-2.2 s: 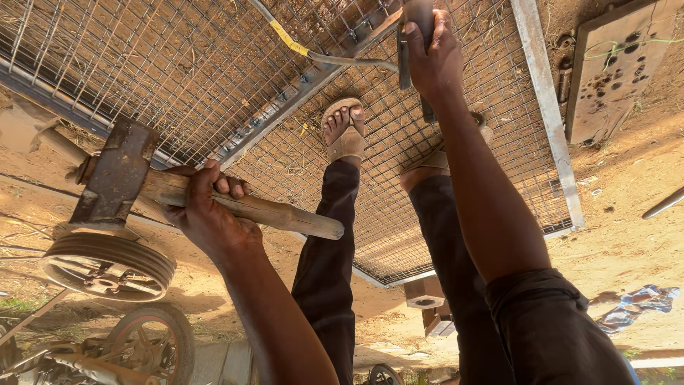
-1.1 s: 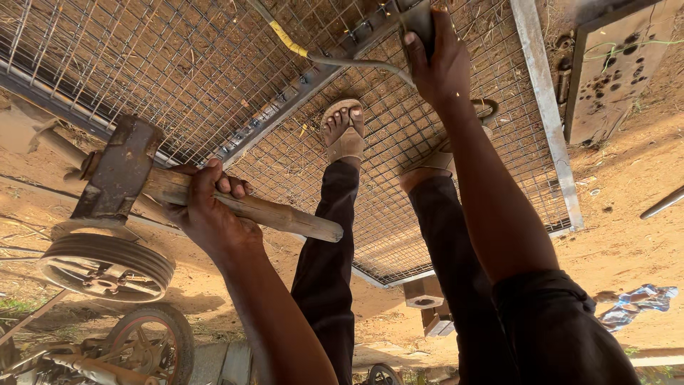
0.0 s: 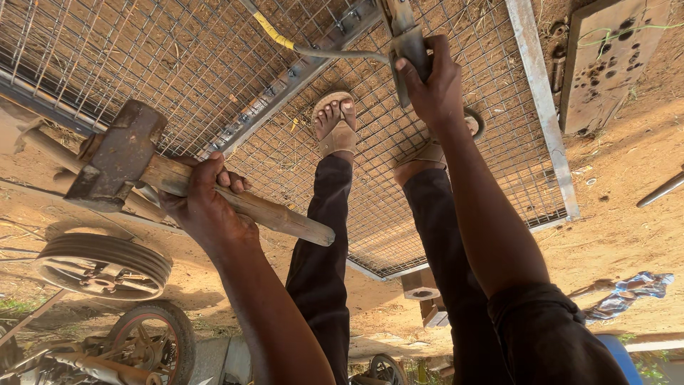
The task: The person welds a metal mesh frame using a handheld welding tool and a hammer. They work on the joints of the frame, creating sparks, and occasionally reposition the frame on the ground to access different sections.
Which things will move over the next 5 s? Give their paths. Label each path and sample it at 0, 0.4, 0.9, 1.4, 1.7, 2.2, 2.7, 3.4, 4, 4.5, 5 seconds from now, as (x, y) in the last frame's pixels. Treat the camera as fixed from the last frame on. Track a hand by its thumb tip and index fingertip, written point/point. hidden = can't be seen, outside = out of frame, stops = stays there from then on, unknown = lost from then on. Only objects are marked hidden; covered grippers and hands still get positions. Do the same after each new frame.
sledgehammer with wooden handle: (171, 178) (172, 177) (173, 175) (175, 175) (174, 175) (174, 174) (176, 175) (181, 173) (178, 174) (174, 169) (171, 154)
black welding electrode holder with cable: (410, 51) (413, 25) (414, 25) (416, 30) (416, 27) (418, 28) (423, 33) (424, 34) (517, 62) (553, 9) outside
left hand: (215, 158)/(195, 162) (214, 158)/(194, 162) (216, 155)/(192, 159) (217, 156)/(195, 158) (216, 157)/(194, 161) (218, 157)/(198, 161) (219, 158)/(199, 160) (226, 156)/(203, 154) (219, 151)/(196, 153) (214, 148)/(198, 153) (207, 131)/(193, 139)
right hand: (399, 59)/(420, 46) (401, 21)/outside (407, 18)/(421, 8) (411, 16)/(419, 11) (409, 12)/(415, 24) (409, 10)/(414, 25) (424, 1)/(415, 20) (443, 3)/(420, 21) (500, 61)/(528, 46) (536, 19)/outside (516, 13)/(533, 11)

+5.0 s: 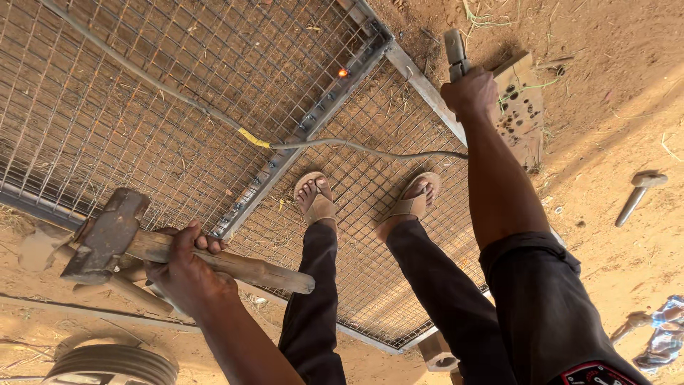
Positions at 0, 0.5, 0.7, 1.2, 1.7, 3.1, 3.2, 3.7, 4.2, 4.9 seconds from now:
sledgehammer with wooden handle: (162, 248) (255, 241) (331, 235) (493, 108) (405, 48) stops
black welding electrode holder with cable: (461, 75) (454, 270) (446, 261) (460, 258) (435, 236) (330, 278) (328, 279) (338, 262) (354, 256) (362, 262)
left hand: (194, 224)/(182, 232) (277, 221)/(267, 222) (350, 221)/(339, 214) (523, 87)/(498, 90) (342, 211)/(340, 202) (279, 350)/(283, 341) (284, 350)/(288, 341) (311, 351)/(315, 342) (332, 352)/(336, 343) (319, 345)/(323, 337)
right hand: (451, 90)/(465, 86) (442, 265)/(445, 253) (434, 254)/(440, 250) (445, 251)/(458, 249) (423, 239)/(435, 223) (315, 302)/(325, 257) (311, 301)/(323, 252) (332, 287)/(333, 243) (352, 279)/(351, 240) (351, 283)/(359, 245)

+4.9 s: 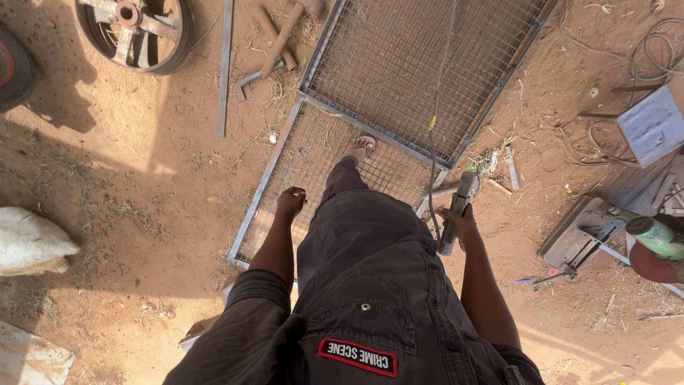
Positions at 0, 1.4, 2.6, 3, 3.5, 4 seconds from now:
black welding electrode holder with cable: (457, 210) (449, 202) (452, 187) (454, 186) (450, 179) (446, 180)
left hand: (306, 190)/(306, 189) (323, 145)/(322, 143) (301, 154)/(300, 154) stops
right hand: (439, 207)/(457, 202) (436, 190)/(456, 190) (440, 173)/(452, 177) (442, 173)/(451, 179) (438, 164)/(459, 170) (429, 169)/(454, 173)

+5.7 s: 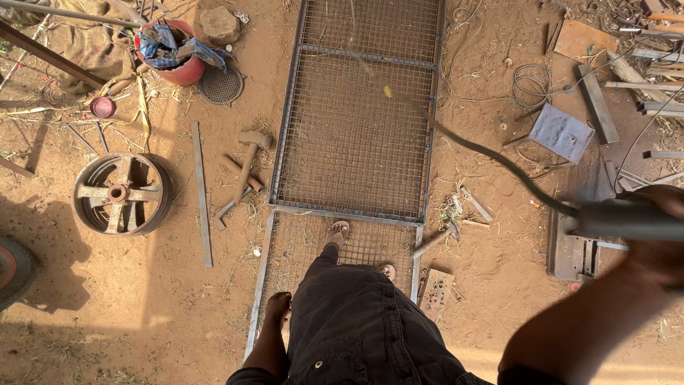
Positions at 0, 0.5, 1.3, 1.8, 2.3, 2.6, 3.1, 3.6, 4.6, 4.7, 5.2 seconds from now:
black welding electrode holder with cable: (647, 219) (645, 225) (642, 233) (613, 172) (616, 100) (635, 44) (481, 195) (474, 186) (468, 176) (467, 176) (462, 177)
left hand: (291, 289)/(291, 288) (293, 284)/(291, 283) (294, 343)/(295, 340) (297, 213)/(298, 207) (296, 224)/(296, 225) (313, 231)/(315, 233) (319, 249)/(320, 248) (311, 217)/(314, 217) (319, 233)/(321, 233) (316, 232)/(317, 232) (324, 235)/(326, 235)

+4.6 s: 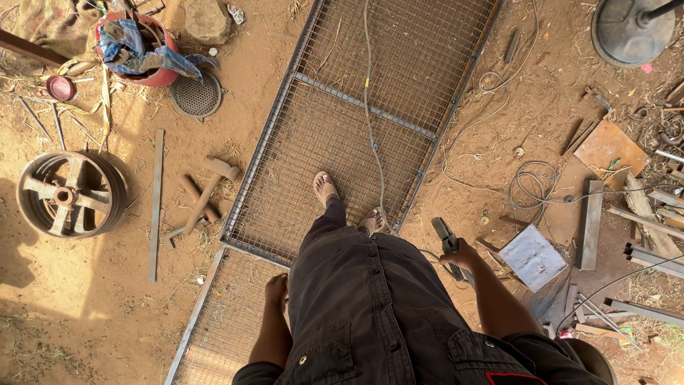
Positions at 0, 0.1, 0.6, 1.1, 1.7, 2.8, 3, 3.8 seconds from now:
black welding electrode holder with cable: (449, 246) (448, 245) (443, 244) (447, 255) (458, 257) (448, 227) (448, 219) (438, 159)
left hand: (285, 269)/(288, 266) (282, 267)/(283, 265) (290, 273)/(292, 270) (293, 279)/(295, 276) (305, 286)/(305, 283) (308, 300)/(310, 296) (304, 291)/(306, 287) (261, 182)/(263, 180)
right hand: (433, 261)/(449, 243) (433, 261)/(448, 244) (425, 258)/(443, 243) (429, 268)/(447, 252) (439, 268)/(456, 250) (432, 244)/(442, 218) (430, 233)/(443, 210) (420, 168)/(438, 159)

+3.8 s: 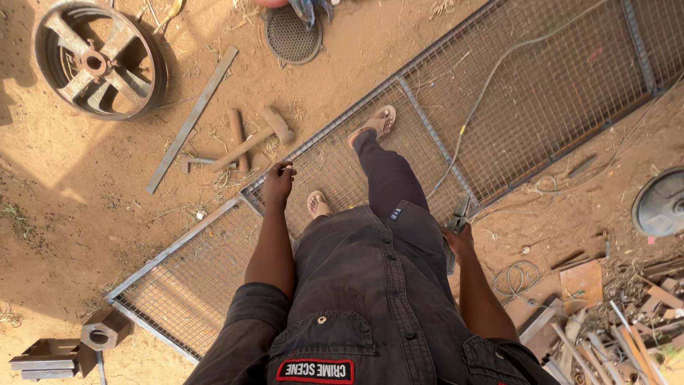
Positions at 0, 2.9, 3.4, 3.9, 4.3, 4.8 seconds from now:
black welding electrode holder with cable: (456, 225) (415, 145) (423, 127) (444, 104) (463, 26) (463, 80)
thin welding rod: hidden hidden outside outside outside (359, 57)
right hand: (437, 225)/(456, 222) (412, 139)/(440, 142) (409, 129)/(435, 128) (425, 107)/(457, 106) (465, 37)/(449, 36) (458, 112)/(457, 91)

